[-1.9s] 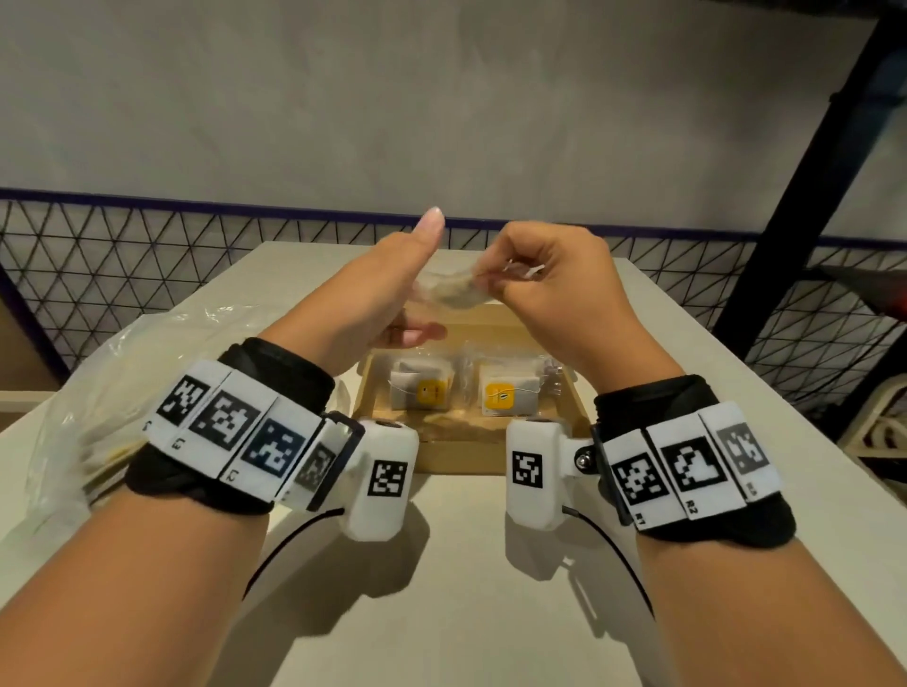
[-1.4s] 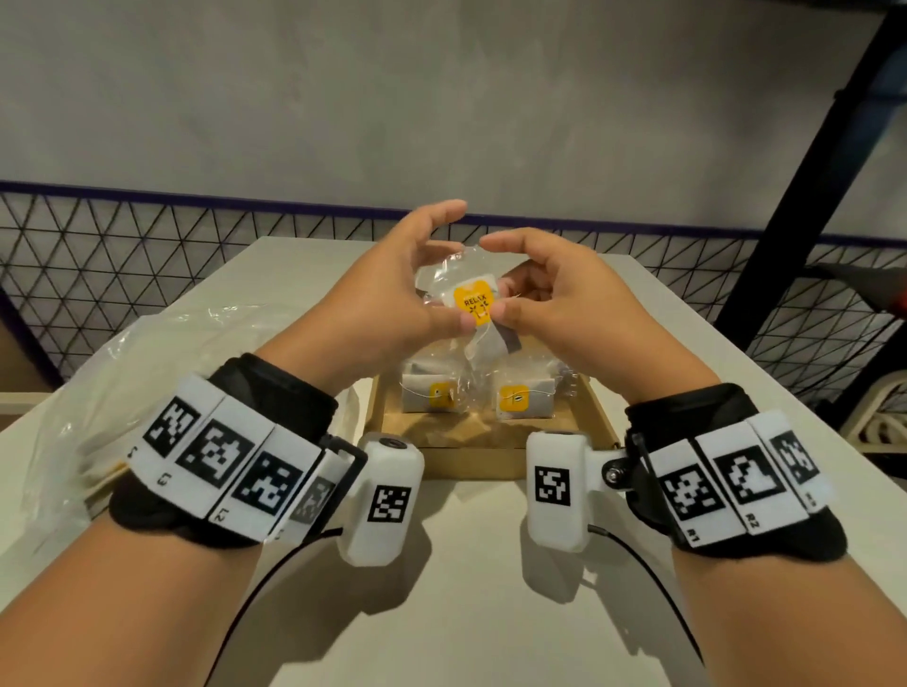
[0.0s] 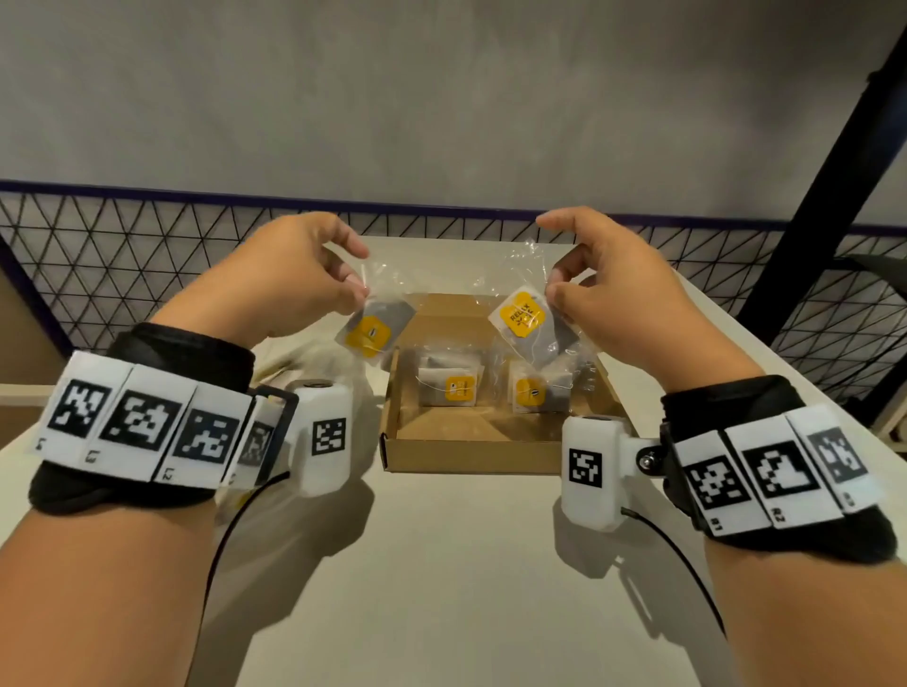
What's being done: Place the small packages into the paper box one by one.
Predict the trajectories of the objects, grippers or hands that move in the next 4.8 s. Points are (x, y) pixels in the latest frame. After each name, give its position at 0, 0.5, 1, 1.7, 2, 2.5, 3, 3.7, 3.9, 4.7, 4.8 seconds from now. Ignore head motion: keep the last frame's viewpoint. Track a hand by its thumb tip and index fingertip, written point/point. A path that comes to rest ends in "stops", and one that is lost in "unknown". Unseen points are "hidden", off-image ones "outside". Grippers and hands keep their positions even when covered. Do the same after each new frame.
clear tea packet with yellow tag: (531, 320) (538, 334) (547, 357) (548, 365) (540, 387) (540, 389) (545, 394) (533, 395) (531, 394) (546, 393) (546, 393)
clear tea packet with yellow tag: (377, 324) (479, 284) (492, 336) (462, 353) (453, 389) (465, 389) (466, 398) (467, 401) (470, 402) (463, 391) (463, 391)
left hand: (372, 292)/(377, 253) (464, 284)/(469, 224) (492, 311)/(500, 295) (443, 329)/(457, 329) (433, 364)/(459, 372) (451, 398)/(465, 363) (430, 398)/(444, 370) (450, 395)/(465, 386) (440, 408)/(468, 408) (333, 342)/(327, 344) (325, 353)/(323, 356)
right hand: (548, 279)/(530, 216) (525, 288)/(516, 304) (508, 330)/(511, 334) (563, 336)/(535, 346) (563, 366)/(535, 376) (566, 379)/(556, 387) (566, 368)/(549, 371) (536, 414)/(509, 392) (536, 419)/(508, 397) (500, 313)/(468, 309) (494, 314)/(462, 310)

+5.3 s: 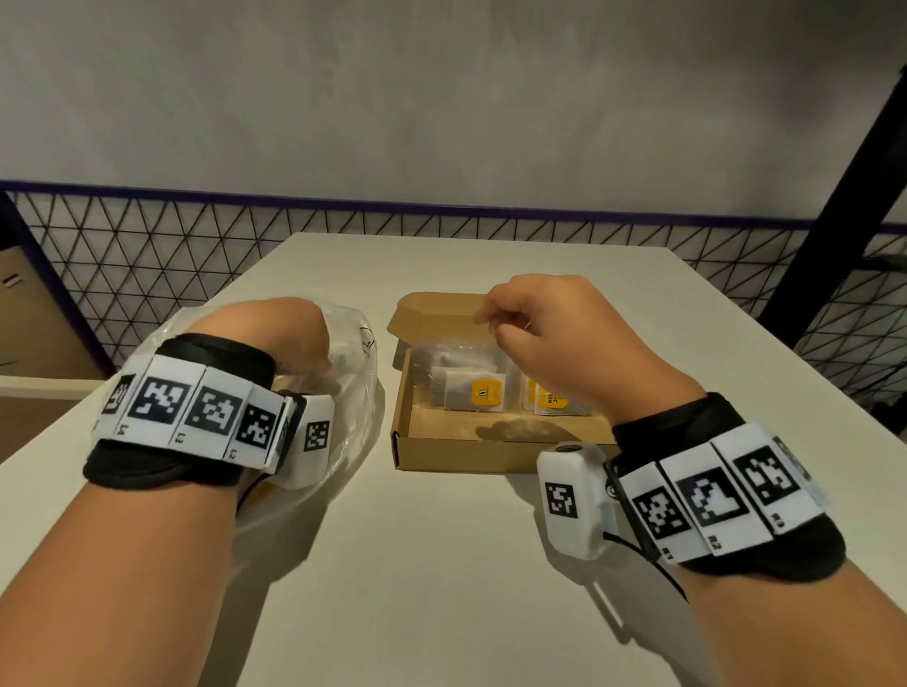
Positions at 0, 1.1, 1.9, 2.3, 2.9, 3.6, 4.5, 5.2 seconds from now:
clear tea packet with yellow tag: hidden (478, 296) (502, 294) (524, 314) (526, 312) (513, 290) (548, 307) (548, 397)
clear tea packet with yellow tag: hidden hidden hidden hidden hidden (426, 335) (468, 275) (476, 396)
left hand: (329, 366)/(312, 376) (450, 218)/(476, 269) (476, 262)/(482, 291) (392, 299)/(383, 323) (310, 346)/(295, 351) (430, 329)/(463, 241) (452, 272)/(477, 260) (451, 380)/(482, 376)
right hand: (498, 311)/(464, 310) (491, 273)/(479, 258) (502, 265)/(498, 280) (527, 265)/(524, 278) (569, 285)/(521, 286) (511, 270)/(501, 262) (571, 295)/(548, 294) (566, 375)/(554, 386)

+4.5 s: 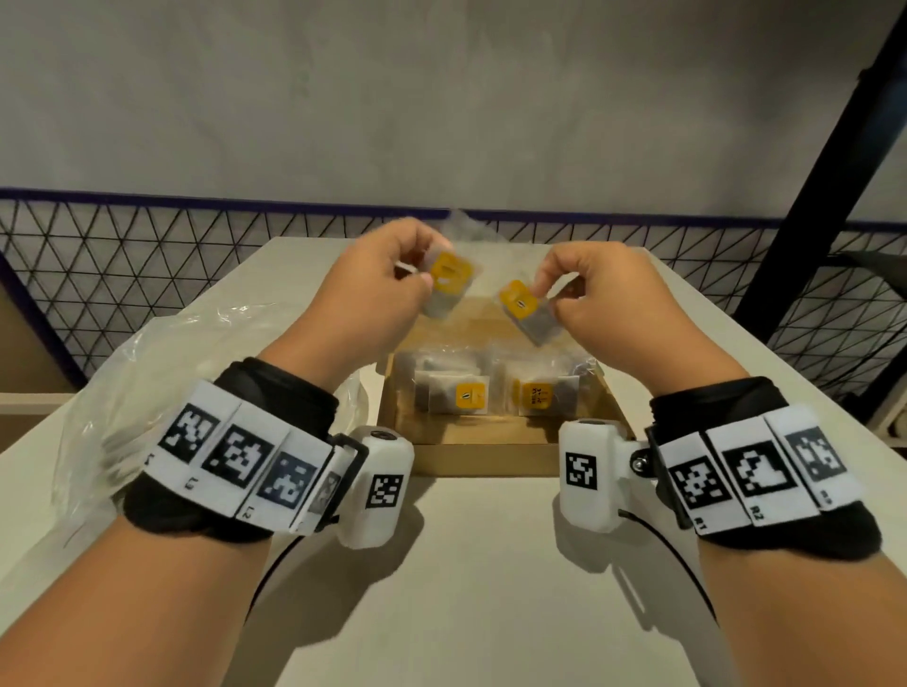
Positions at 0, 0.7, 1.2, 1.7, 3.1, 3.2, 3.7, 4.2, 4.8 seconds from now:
clear tea packet with yellow tag: (527, 309) (531, 399) stops
clear tea packet with yellow tag: (446, 279) (459, 399) (443, 401) stops
clear tea packet with yellow tag: hidden hidden hidden hidden (474, 322) (483, 318) (517, 272) (527, 248) (526, 253)
clear tea packet with yellow tag: hidden hidden hidden hidden (426, 337) (435, 330) (469, 284) (476, 285) (442, 264)
left hand: (432, 275)/(456, 263) (434, 384)/(466, 379) (435, 372)/(450, 350) (313, 368)/(300, 375) (429, 252)/(435, 234) (448, 250)/(452, 232) (504, 292)/(516, 303) (478, 269)/(498, 278) (437, 242)/(437, 234)
right hand: (551, 296)/(529, 296) (549, 376)/(537, 387) (553, 369)/(529, 368) (526, 358)/(493, 334) (447, 318)/(455, 238) (454, 326)/(452, 284) (490, 279)/(499, 258) (488, 258)/(482, 260) (542, 263)/(548, 260)

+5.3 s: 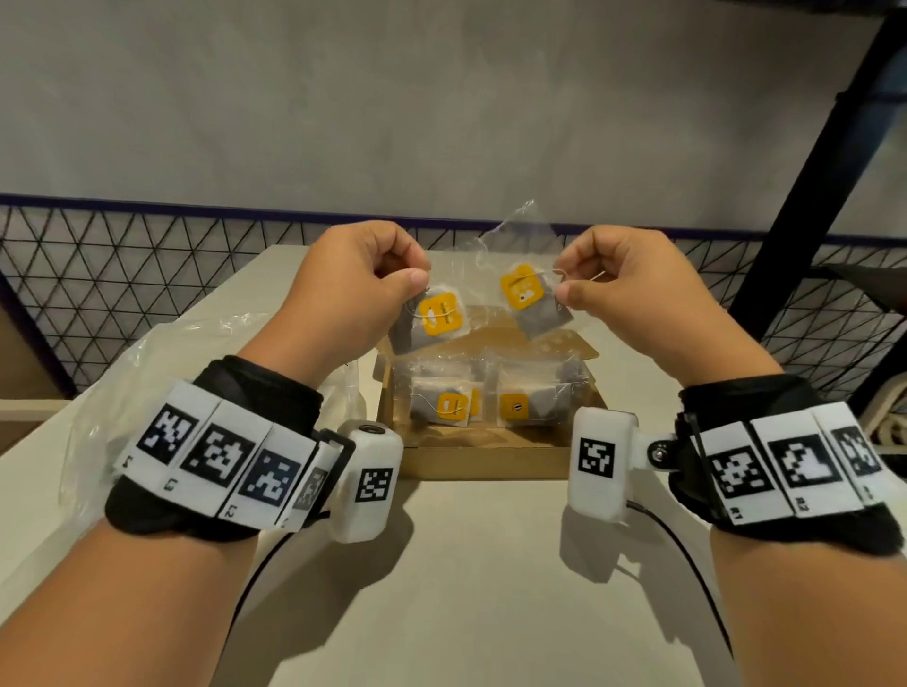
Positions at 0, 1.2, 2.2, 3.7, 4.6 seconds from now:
clear tea packet with yellow tag: (531, 296) (526, 410) (519, 411) (536, 411) (536, 411)
clear tea packet with yellow tag: (431, 319) (447, 408) (447, 411) (438, 408) (438, 408)
clear tea packet with yellow tag: hidden hidden hidden (357, 325) (488, 301)
left hand: (427, 264)/(433, 264) (425, 411)/(436, 406) (426, 424)/(454, 395) (330, 313)/(353, 308) (344, 360)/(337, 365)
right hand: (551, 284)/(553, 273) (553, 392)/(541, 401) (531, 422)/(496, 405) (479, 351)/(452, 319) (501, 293)/(492, 292)

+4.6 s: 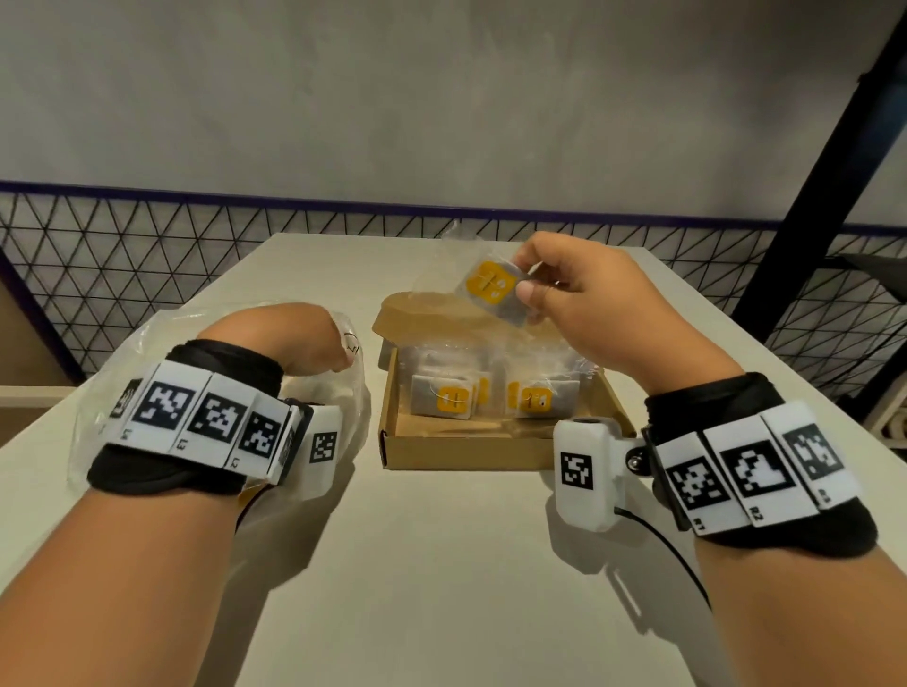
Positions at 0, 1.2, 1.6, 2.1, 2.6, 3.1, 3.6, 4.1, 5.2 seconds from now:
clear tea packet with yellow tag: (497, 288) (520, 351) (529, 353) (535, 357) (531, 361) (550, 381) (546, 404) (553, 411) (553, 411)
clear tea packet with yellow tag: hidden hidden hidden hidden (434, 275) (439, 301) (453, 301) (481, 302) (489, 328)
left hand: (349, 348)/(342, 354) (324, 309)/(339, 311) (342, 295)/(348, 288) (407, 286)/(414, 231) (421, 288)/(441, 245) (451, 270)/(442, 267) (436, 278)/(448, 258) (469, 305)/(461, 234) (460, 288)/(471, 329)
right hand: (511, 279)/(502, 278) (545, 328)/(516, 337) (552, 328)/(527, 337) (563, 321)/(523, 335) (554, 333)/(516, 339) (577, 342)/(542, 354) (567, 382)/(554, 393) (498, 325)/(489, 307) (511, 293)/(494, 299)

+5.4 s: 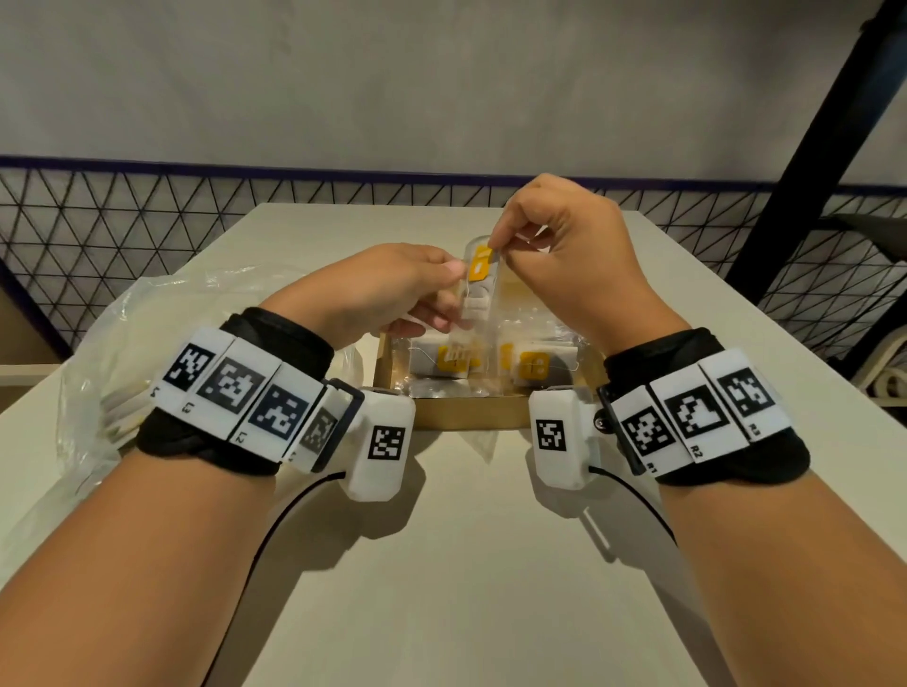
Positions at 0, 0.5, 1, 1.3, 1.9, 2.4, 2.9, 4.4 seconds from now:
clear tea packet with yellow tag: (478, 279) (448, 276) (461, 290) (463, 291) (456, 291) (447, 287) (452, 312) (452, 356)
left hand: (462, 264)/(482, 283) (432, 244)/(439, 254) (427, 262)/(454, 261) (435, 270)/(465, 261) (423, 265)/(448, 265) (428, 262)/(443, 249) (412, 288)/(444, 298) (418, 395)/(429, 375)
right hand: (502, 243)/(488, 243) (502, 255)/(471, 252) (484, 259)/(464, 254) (489, 264)/(464, 260) (471, 272)/(467, 275) (465, 346)/(489, 368) (447, 372)/(476, 392) (451, 438)/(486, 437)

